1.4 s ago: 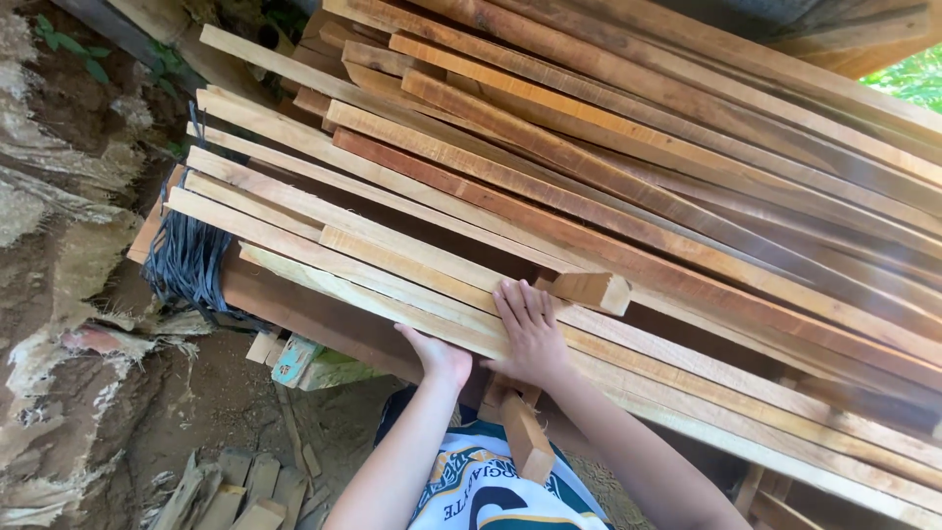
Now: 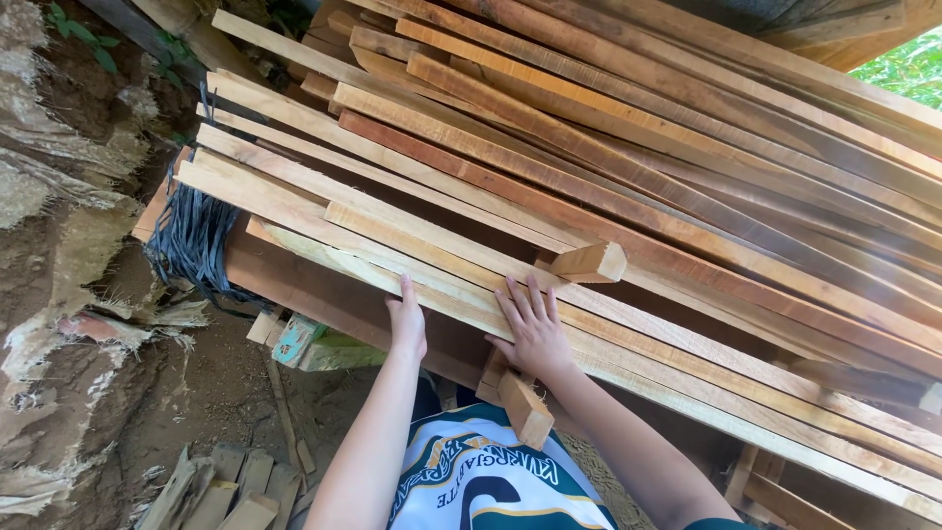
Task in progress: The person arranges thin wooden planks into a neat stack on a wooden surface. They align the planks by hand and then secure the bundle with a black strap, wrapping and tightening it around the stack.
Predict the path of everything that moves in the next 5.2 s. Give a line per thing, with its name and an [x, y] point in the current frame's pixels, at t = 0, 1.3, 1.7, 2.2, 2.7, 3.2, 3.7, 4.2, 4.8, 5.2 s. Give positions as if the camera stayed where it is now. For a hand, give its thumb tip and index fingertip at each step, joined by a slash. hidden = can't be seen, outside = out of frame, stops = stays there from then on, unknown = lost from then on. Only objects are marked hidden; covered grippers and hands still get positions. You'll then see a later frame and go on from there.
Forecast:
black plastic strap: hidden hidden hidden hidden [191, 200] [192, 202] [156, 218] [236, 210] [424, 208] [462, 280]
left hand: [404, 268]/[390, 289] [214, 247]/[206, 235] [211, 245]/[213, 241] [190, 230]/[187, 233] [190, 234]/[189, 232] [207, 243]/[207, 238] [213, 246]/[211, 241] [206, 239]/[206, 237] [309, 280]/[315, 281] [401, 290]/[422, 286]
right hand: [487, 341]/[497, 290] [205, 278]/[213, 261] [192, 234]/[221, 234] [215, 231]/[229, 236] [189, 230]/[203, 227] [181, 224]/[192, 222] [179, 254]/[165, 259] [236, 213]/[233, 234] [423, 218]/[423, 214] [432, 216]/[457, 260]

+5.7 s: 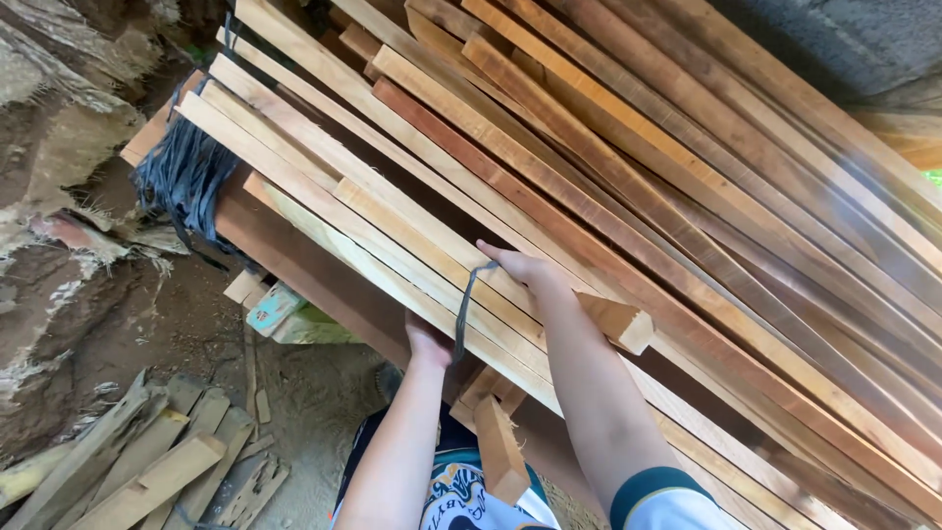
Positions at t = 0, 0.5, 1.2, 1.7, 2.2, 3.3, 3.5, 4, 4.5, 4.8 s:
black plastic strap: [468, 291] [458, 291] [483, 308] [469, 310] [475, 322] [524, 309] [457, 263] [460, 297] [478, 262] [508, 309]
left hand: [428, 300]/[449, 298] [434, 308]/[455, 304] [436, 316]/[457, 310] [442, 340]/[454, 339] [426, 336]/[419, 340] [474, 316]/[475, 303] [480, 295]/[474, 277] [486, 302]/[485, 302] [494, 338]/[494, 334] [511, 325]/[510, 320]
right hand: [473, 245]/[502, 260] [479, 241]/[493, 256] [483, 257]/[481, 252] [513, 275]/[501, 277] [503, 291]/[510, 274] [515, 255]/[499, 269] [455, 277]/[457, 290] [503, 292]/[493, 281] [520, 279]/[512, 277] [502, 311]/[498, 302]

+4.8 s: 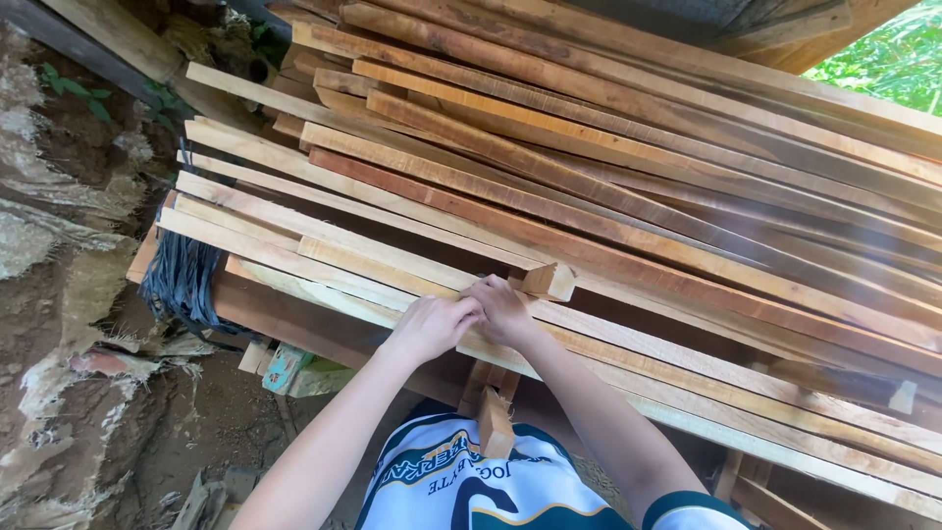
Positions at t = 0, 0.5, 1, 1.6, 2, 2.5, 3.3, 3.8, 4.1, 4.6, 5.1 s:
black plastic strap: [471, 305] [461, 309] [464, 267] [471, 295] [475, 293] [469, 290] [469, 289] [468, 293] [473, 288] stops
left hand: [472, 317]/[473, 313] [474, 284]/[476, 275] [478, 296]/[483, 292] [495, 238]/[488, 211] [466, 293]/[466, 294] [474, 286]/[473, 283] [466, 286]/[469, 283] [471, 286]/[472, 283] [475, 277]/[479, 272] [483, 292]/[478, 309] [482, 267]/[486, 288]
right hand: [468, 308]/[465, 302] [458, 322]/[461, 308] [476, 263]/[466, 254] [480, 269]/[477, 275] [484, 256]/[480, 270] [483, 284]/[478, 273] [490, 286]/[484, 273] [483, 291]/[480, 289] [491, 280]/[481, 270] [492, 252]/[486, 261] [483, 255]/[479, 263]

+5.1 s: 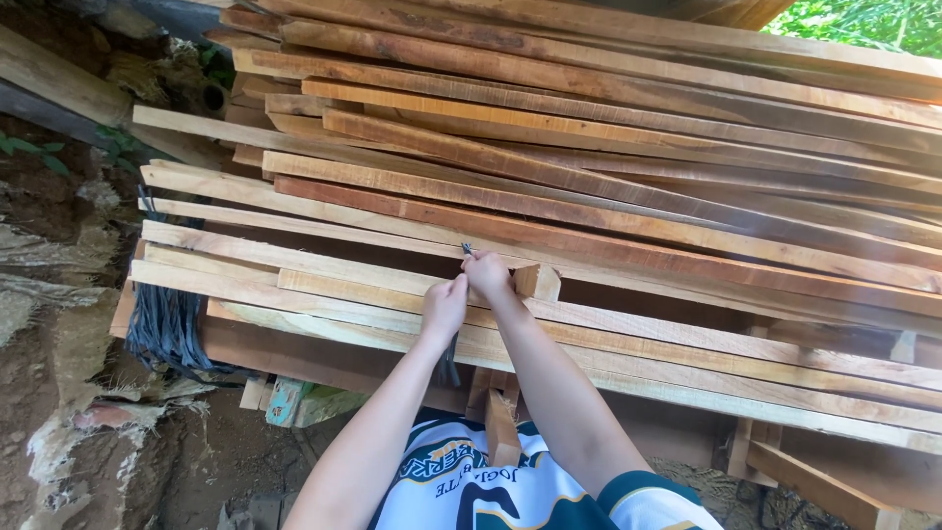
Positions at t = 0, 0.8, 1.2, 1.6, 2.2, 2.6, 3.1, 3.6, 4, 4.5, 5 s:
left hand: [463, 278]/[471, 297] [470, 308]/[471, 337] [457, 300]/[469, 320] [460, 299]/[466, 324] [457, 295]/[465, 320] [466, 271]/[463, 286] [461, 270]/[457, 283] [458, 297]/[463, 300] [455, 297]/[462, 305] [455, 298]/[462, 301] [461, 300]/[468, 309]

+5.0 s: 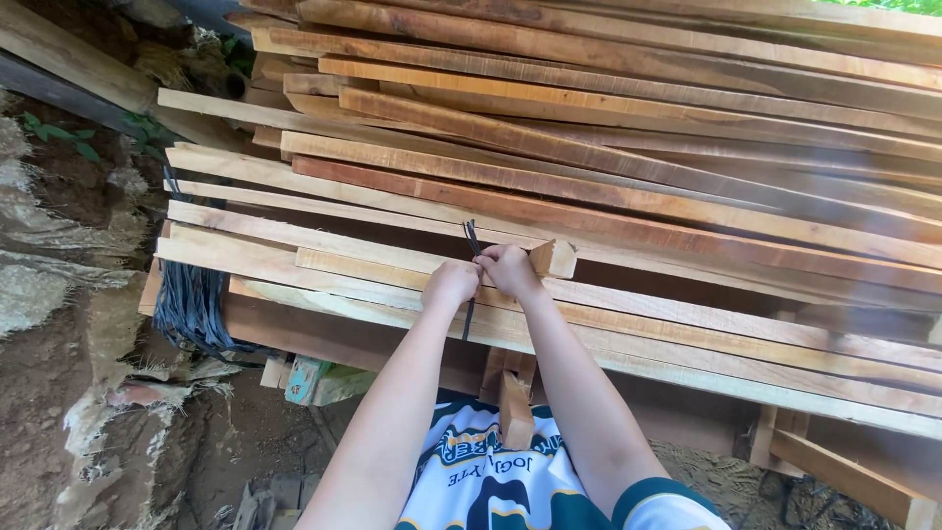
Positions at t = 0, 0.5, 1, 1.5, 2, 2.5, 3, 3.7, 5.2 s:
black plastic strap: [473, 290] [476, 290] [477, 290] [472, 286] [472, 284] [475, 279] [473, 276] [468, 278] [471, 265]
left hand: [471, 283]/[478, 293] [475, 274]/[477, 286] [477, 270]/[476, 283] [470, 283]/[469, 292] [468, 278]/[470, 297] [472, 270]/[471, 285] [470, 272]/[466, 284] [421, 236]/[431, 252] [468, 255]/[466, 254]
right hand: [480, 261]/[478, 261] [477, 245]/[476, 258] [481, 252]/[474, 261] [474, 254]/[468, 261] [478, 250]/[474, 254] [476, 260]/[472, 267] [479, 240]/[470, 248] [460, 246]/[468, 248] [472, 234]/[467, 246]

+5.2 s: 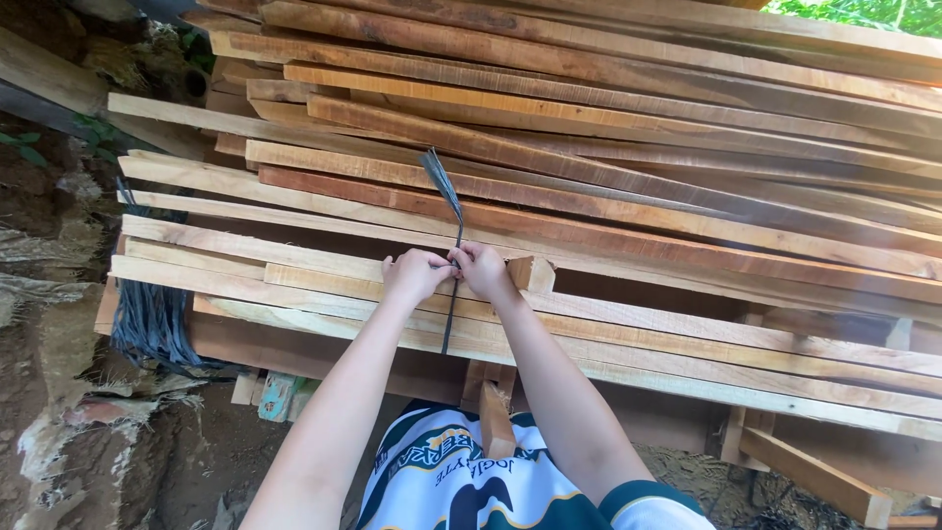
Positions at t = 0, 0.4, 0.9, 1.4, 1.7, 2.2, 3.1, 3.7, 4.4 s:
right hand: [455, 249]/[450, 260] [456, 274]/[461, 263] [464, 271]/[456, 272] [465, 275]/[463, 278] [453, 289]/[463, 282] [463, 276]/[468, 274] [457, 283]/[465, 267] [466, 236]/[460, 247] [459, 247]/[459, 259]

